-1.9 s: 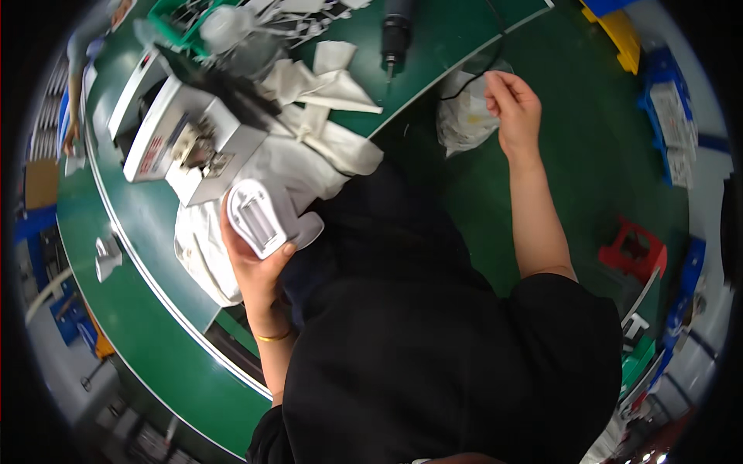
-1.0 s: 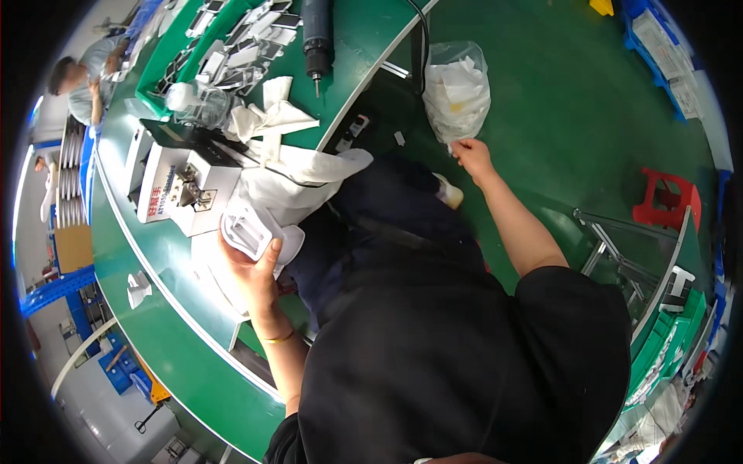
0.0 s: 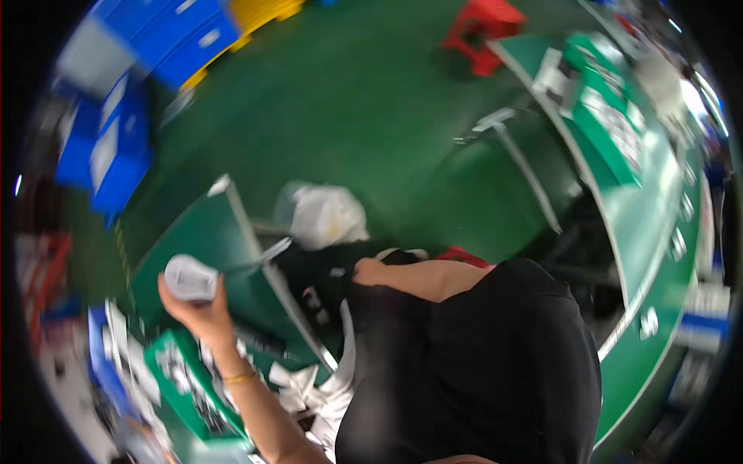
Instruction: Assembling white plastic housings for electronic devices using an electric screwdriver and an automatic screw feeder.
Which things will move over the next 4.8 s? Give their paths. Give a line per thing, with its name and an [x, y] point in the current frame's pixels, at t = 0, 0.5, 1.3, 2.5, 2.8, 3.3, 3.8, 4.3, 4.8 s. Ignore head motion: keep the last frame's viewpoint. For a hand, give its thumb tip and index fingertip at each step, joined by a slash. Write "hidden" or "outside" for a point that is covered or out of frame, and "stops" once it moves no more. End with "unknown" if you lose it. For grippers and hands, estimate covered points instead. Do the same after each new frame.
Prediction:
white plastic housing: [190, 280] [175, 215] hidden [159, 206] [171, 209] [294, 339] [355, 429] [388, 450] [403, 449]
white battery cover: [337, 273] [337, 273] hidden hidden [356, 268] [356, 284] [356, 305] [357, 329] [410, 453]
left hand: [214, 278]/[160, 275] [184, 219]/[160, 203] [223, 233]/[221, 222] [205, 220]/[186, 210] [184, 214]/[154, 204] [327, 341]/[261, 333] [382, 421]/[328, 431] [407, 434]/[363, 463] [424, 431]/[381, 463]
right hand: [354, 279]/[358, 278] [410, 256]/[413, 259] [353, 286]/[351, 284] [355, 286]/[356, 287] [365, 271]/[364, 271] [398, 329]/[386, 332] [332, 329]/[316, 334] [354, 332]/[340, 334] [404, 455]/outside

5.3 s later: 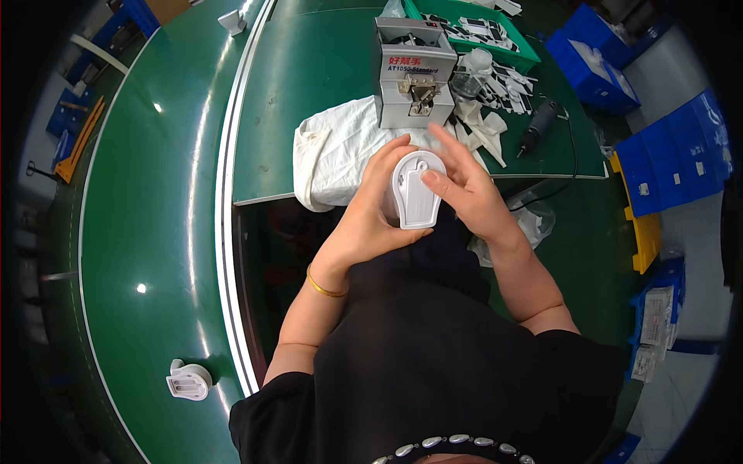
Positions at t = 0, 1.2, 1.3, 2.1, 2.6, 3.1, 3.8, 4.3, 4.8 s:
white plastic housing: [417, 189] [412, 149] [413, 148] [421, 162] [420, 161] [420, 163] [419, 162] [417, 154] [325, 122]
dark electric screwdriver: [537, 125] [544, 129] [548, 117] outside [448, 20] [437, 26] [415, 26] [475, 28] [541, 125]
white battery cover: [420, 197] [414, 164] [415, 165] [426, 181] [426, 181] [427, 181] [427, 181] [423, 168] hidden
left hand: [426, 232]/[412, 144] [423, 190]/[415, 138] [424, 194]/[422, 142] [429, 203]/[432, 156] [429, 201]/[434, 157] [430, 203]/[433, 158] [431, 199]/[432, 157] [427, 194]/[441, 165] [312, 150]/[297, 123]
right hand: [425, 177]/[426, 134] [540, 117]/[538, 115] [553, 109]/[541, 96] [434, 26]/outside [446, 64]/[455, 29] [441, 79]/[451, 41] [438, 84]/[445, 49] [508, 58]/[513, 39] [539, 116]/[542, 120]

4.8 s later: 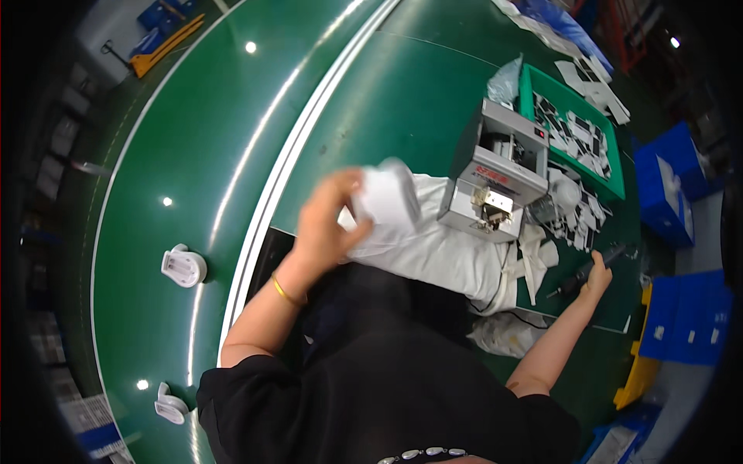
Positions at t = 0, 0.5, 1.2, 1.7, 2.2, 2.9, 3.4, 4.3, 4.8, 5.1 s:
white plastic housing: [384, 198] [271, 100] stops
white plastic housing: [183, 266] [183, 266] [206, 250] [428, 292] [472, 283] [471, 289] [462, 289] [424, 299] [421, 289] [435, 294]
dark electric screwdriver: [590, 270] [583, 271] [607, 271] [607, 271] [607, 271] [607, 271] [607, 271] [575, 280] [531, 231] [473, 193]
white battery cover: hidden hidden [561, 230] [572, 219] [511, 277] [471, 298] [455, 304] [425, 304] [419, 298] [430, 301]
left hand: [361, 214]/[356, 184] [269, 148]/[244, 135] [186, 256]/[180, 234] [358, 256]/[394, 230] [457, 315]/[471, 244] [456, 317]/[467, 254] [455, 300]/[450, 241] [424, 326]/[436, 271] [417, 315]/[436, 282] [425, 318]/[444, 282]
right hand: [594, 249]/[595, 253] [599, 243]/[597, 247] [560, 231]/[566, 225] [582, 231]/[580, 224] [537, 268]/[541, 243] [488, 284]/[493, 266] [462, 294]/[484, 244] [581, 267]/[589, 263] [548, 251]/[586, 180] [482, 218]/[522, 153]

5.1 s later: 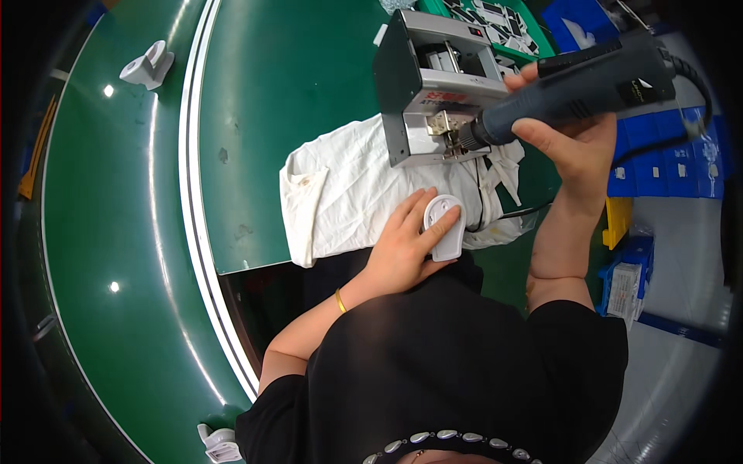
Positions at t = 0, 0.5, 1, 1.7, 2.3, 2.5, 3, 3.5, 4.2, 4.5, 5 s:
white plastic housing: [443, 226] [445, 226] [451, 228] [455, 225] [457, 225] [457, 223] [460, 225] [452, 220] [120, 185] [128, 154] [128, 154]
white plastic housing: [219, 444] [219, 444] [219, 444] [219, 444] [219, 444] [219, 444] [219, 444] [219, 444] [219, 444] [219, 444] [206, 349]
dark electric screwdriver: [569, 93] [575, 95] [628, 143] [643, 215] [624, 212] [614, 196] [606, 196] [586, 137] [533, 145] [552, 147] [552, 147]
left hand: [446, 256]/[458, 210] [448, 255]/[459, 209] [450, 254]/[461, 210] [456, 252]/[464, 212] [456, 254]/[468, 213] [457, 253]/[468, 211] [460, 255]/[471, 214] [436, 256]/[460, 244] [138, 189]/[121, 202] [137, 275]/[114, 283] [171, 345]/[172, 330]
right hand: [520, 122]/[545, 47] [541, 76]/[550, 30] [551, 84]/[550, 46] [565, 173]/[574, 121] [552, 182]/[565, 138] [548, 172]/[560, 131] [541, 180]/[552, 133] [580, 107]/[580, 107] [540, 123]/[542, 122] [560, 130]/[566, 124] [456, 213]/[465, 177]

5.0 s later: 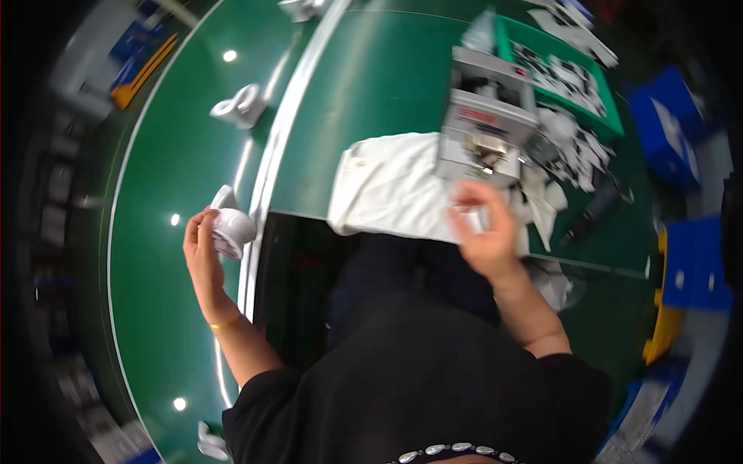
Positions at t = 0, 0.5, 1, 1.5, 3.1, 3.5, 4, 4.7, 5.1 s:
white plastic housing: [231, 225] [492, 245] [486, 237] [471, 234] [471, 241] [460, 238] [455, 236] stops
dark electric screwdriver: [594, 209] [594, 209] [594, 209] [594, 209] [594, 209] [597, 214] [586, 141] [546, 117] [557, 189]
white battery cover: hidden hidden hidden [547, 196] [464, 250] [459, 245] [456, 246] stops
left hand: [211, 220]/[218, 215] [469, 273]/[470, 232] [473, 284]/[467, 209] [466, 270]/[464, 192] [466, 286]/[478, 197] [454, 270]/[461, 204] [447, 270]/[470, 231] [451, 270]/[472, 240] [453, 272]/[472, 241]
right hand: [453, 214]/[464, 183] [506, 238]/[494, 205] [548, 162]/[552, 154] [545, 207]/[560, 165] [475, 240]/[501, 186] [597, 198]/[613, 203] [586, 144]/[599, 106] [513, 90]/[541, 69] [505, 173]/[538, 126]

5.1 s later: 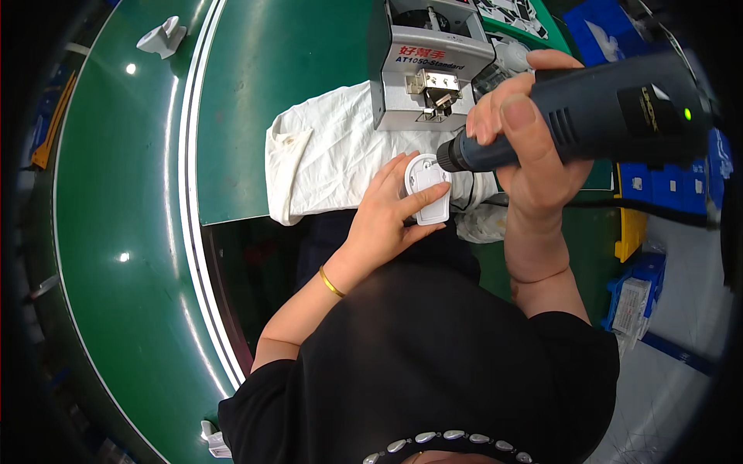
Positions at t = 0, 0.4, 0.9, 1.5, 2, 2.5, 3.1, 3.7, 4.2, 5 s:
white plastic housing: [427, 189] [430, 186] [432, 185] [434, 185] [431, 174] [142, 118] [142, 100] stops
white plastic housing: [215, 440] [215, 440] [215, 440] [215, 440] [215, 440] [215, 440] [215, 440] [387, 153] [466, 201] [438, 198]
dark electric screwdriver: [575, 116] [569, 111] [559, 104] [569, 103] [558, 121] [547, 125] [563, 121] stops
right hand: [507, 102]/[530, 48] [494, 107]/[516, 58] [484, 105]/[502, 64] [520, 100]/[530, 59] [554, 102]/[559, 108] [554, 106]/[563, 108] [453, 134]/[452, 103] [387, 243]/[403, 149] [482, 169]/[478, 139] [526, 136]/[524, 113]

